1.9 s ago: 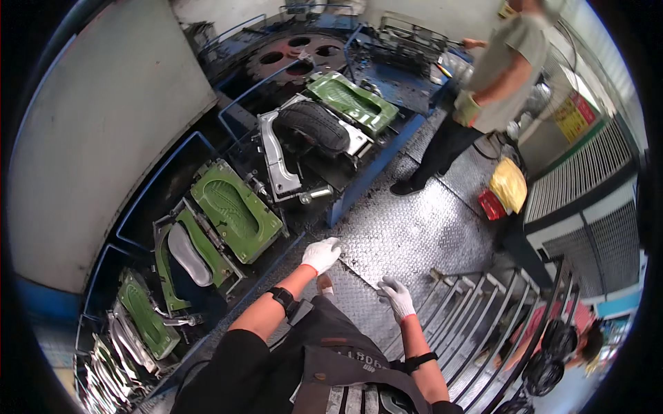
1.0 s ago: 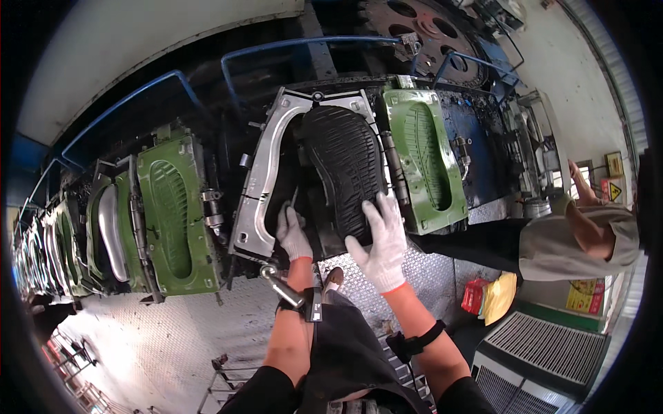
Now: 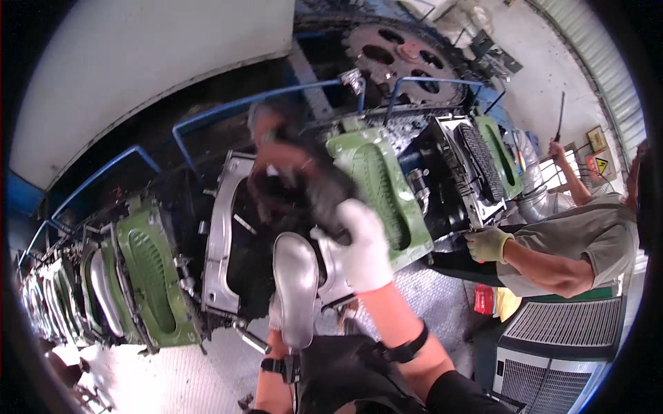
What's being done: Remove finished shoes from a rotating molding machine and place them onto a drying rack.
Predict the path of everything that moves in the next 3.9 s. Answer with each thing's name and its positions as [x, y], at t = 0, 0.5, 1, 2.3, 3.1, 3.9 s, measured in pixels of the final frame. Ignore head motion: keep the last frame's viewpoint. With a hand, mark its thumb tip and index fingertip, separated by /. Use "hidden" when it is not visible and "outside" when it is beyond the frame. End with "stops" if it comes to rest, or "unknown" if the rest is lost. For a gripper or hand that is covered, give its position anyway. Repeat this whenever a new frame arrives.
brown sandal with black sole: [300, 171] [408, 251] [502, 225] [510, 173] [510, 173] [525, 231]
brown sandal with black sole: [480, 164] [480, 164] [480, 164] [476, 160] [510, 184] [522, 263]
silver shoe last: [295, 285] [283, 228] [290, 224] [290, 224] [290, 224] hidden
silver shoe last: hidden hidden hidden hidden [441, 172] [449, 160]
left hand: [278, 312]/[288, 300] [263, 254]/[273, 246] [380, 330]/[383, 335] [433, 211]/[434, 208] [430, 182]/[428, 180] [509, 250]/[508, 247]
right hand: [318, 228]/[330, 199] [433, 303]/[406, 282] [495, 290]/[478, 264] [472, 201]/[478, 171] [515, 210]/[509, 200] [471, 294]/[468, 288]

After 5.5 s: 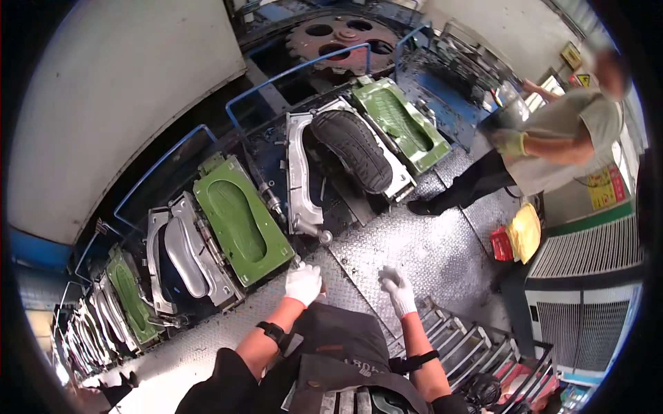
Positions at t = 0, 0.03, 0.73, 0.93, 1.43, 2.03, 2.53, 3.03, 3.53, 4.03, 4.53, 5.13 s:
brown sandal with black sole: [352, 150] [352, 150] [348, 152] [349, 152] [341, 138] [384, 152] [432, 161] [495, 119] [487, 92] [488, 83] [488, 83] [482, 81]
brown sandal with black sole: hidden hidden hidden hidden hidden hidden [459, 81] [459, 81] [459, 81] [457, 78] [500, 75] [485, 98]
silver shoe last: hidden hidden hidden hidden [360, 187] [339, 146] [349, 149] [349, 149] [349, 149] [349, 149] hidden hidden
silver shoe last: hidden hidden hidden hidden hidden hidden hidden hidden hidden [447, 146] [427, 121] [401, 108]
left hand: [317, 275]/[314, 271] [323, 273]/[320, 268] [312, 181]/[308, 181] [328, 170]/[329, 166] [337, 197]/[346, 191] [328, 179]/[340, 171] [377, 234]/[380, 240] [466, 182]/[467, 186] [429, 123]/[425, 119] [441, 143]/[435, 141] [433, 132]/[429, 130] [488, 106]/[479, 109]
right hand: [383, 285]/[384, 272] [385, 275]/[386, 262] [367, 200]/[368, 162] [369, 201]/[368, 164] [355, 176]/[355, 141] [432, 176]/[407, 175] [474, 197]/[450, 187] [518, 154]/[502, 145] [494, 110]/[494, 98] [461, 106]/[459, 84] [520, 93]/[510, 89] [493, 120]/[487, 120]

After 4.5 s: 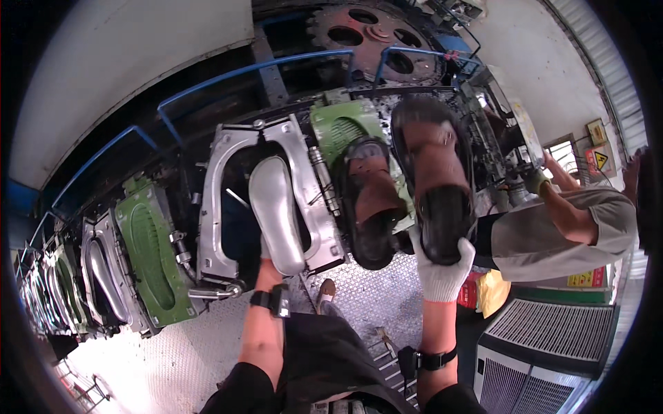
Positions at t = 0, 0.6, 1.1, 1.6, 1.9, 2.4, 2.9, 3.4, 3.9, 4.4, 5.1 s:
brown sandal with black sole: [371, 202] [374, 185] [434, 292] outside outside outside outside hidden hidden hidden hidden
brown sandal with black sole: [435, 178] [397, 202] [427, 328] outside outside outside outside hidden hidden hidden hidden
brown sandal with black sole: hidden hidden hidden hidden hidden hidden hidden [403, 148] [403, 148] [403, 148] [389, 138]
silver shoe last: [277, 214] [199, 207] stops
metal drying rack: hidden hidden outside outside outside outside outside [423, 410] [492, 353] stops
left hand: [274, 238]/[279, 227] [373, 237]/[355, 232] [401, 310]/[407, 301] outside outside outside outside [383, 323]/[381, 318] [362, 244]/[351, 241] [363, 232]/[359, 227] [358, 186]/[362, 183]
right hand: [462, 240]/[448, 213] [390, 251]/[389, 237] [348, 325]/[353, 316] [348, 382]/[350, 381] [320, 407]/[321, 408] outside outside outside [371, 407]/[374, 408] [432, 259]/[435, 251] [390, 178]/[397, 148]

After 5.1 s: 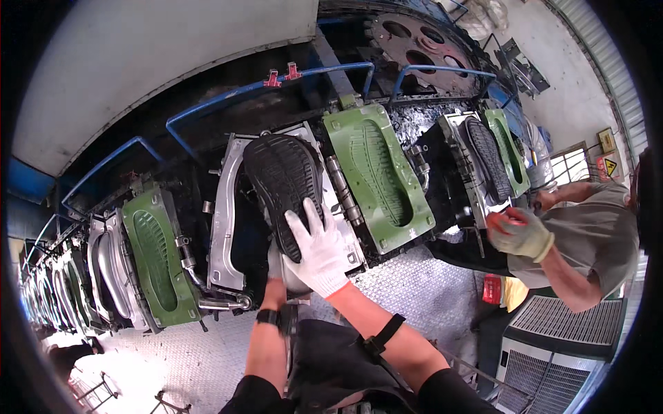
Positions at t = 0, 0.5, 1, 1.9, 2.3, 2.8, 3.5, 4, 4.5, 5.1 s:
brown sandal with black sole: [285, 191] [365, 186] [487, 191] [502, 167] [500, 173] [500, 173] [500, 173] [500, 173] [486, 169] outside
brown sandal with black sole: [487, 158] [487, 158] [487, 158] [487, 158] [481, 157] [481, 155] [508, 121] [531, 169] [521, 175] outside
silver shoe last: [293, 271] [292, 225] [291, 204] [291, 204] [291, 204] [291, 204] [291, 204] [291, 204] hidden hidden
silver shoe last: hidden hidden hidden hidden hidden hidden [447, 208] [461, 166] [473, 164] [473, 164]
left hand: [285, 243]/[295, 235] [277, 253]/[286, 247] [280, 283]/[286, 282] [429, 258]/[434, 255] [434, 251]/[432, 242] [440, 184]/[431, 178] [443, 200]/[443, 199] [454, 172]/[450, 170] [514, 174]/[507, 178] outside
right hand: [290, 252]/[294, 208] [417, 235]/[390, 208] [521, 242]/[508, 216] [515, 197]/[520, 181] [479, 204]/[484, 173] [481, 208]/[485, 177] [524, 146]/[512, 134] [534, 202]/[527, 187] [522, 221]/[516, 215] [493, 284]/[477, 292]

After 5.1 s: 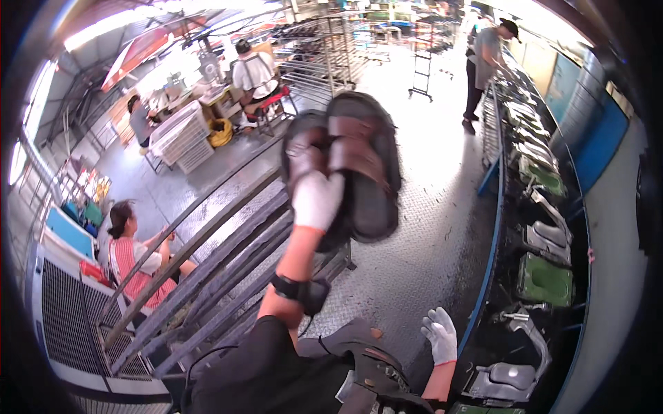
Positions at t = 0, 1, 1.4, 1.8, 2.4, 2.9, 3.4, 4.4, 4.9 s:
left hand: [338, 170]/[322, 157] [401, 391]/[403, 389] outside [424, 413]/outside outside outside outside outside outside
right hand: [435, 326]/[440, 310] [419, 407]/[428, 399] outside outside outside outside unknown

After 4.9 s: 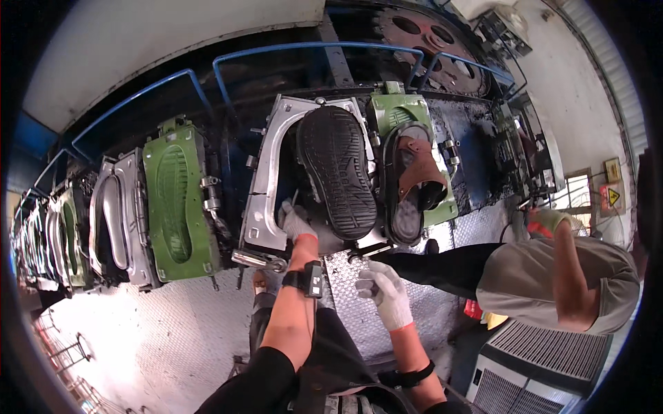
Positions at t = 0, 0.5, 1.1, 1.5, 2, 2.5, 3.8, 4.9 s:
brown sandal with black sole: [412, 183] [412, 183] [412, 183] [412, 183] [412, 183] [402, 163] hidden hidden
brown sandal with black sole: [337, 171] [336, 170] [388, 129] [462, 178] [457, 181] [440, 158] hidden hidden
silver shoe last: hidden hidden [318, 224] [313, 178] [330, 180] stops
left hand: [284, 201]/[292, 202] [304, 188]/[309, 180] [316, 270]/[313, 254] [304, 204]/[314, 196] [438, 210]/[428, 190] [426, 170]/[416, 178] outside [437, 234]/[434, 229]
right hand: [379, 273]/[370, 265] [345, 241]/[351, 204] [384, 183]/[400, 156] [458, 228]/[460, 212] [456, 226]/[457, 214] [440, 215]/[433, 201] [399, 360]/[380, 361] [505, 202]/[504, 191]

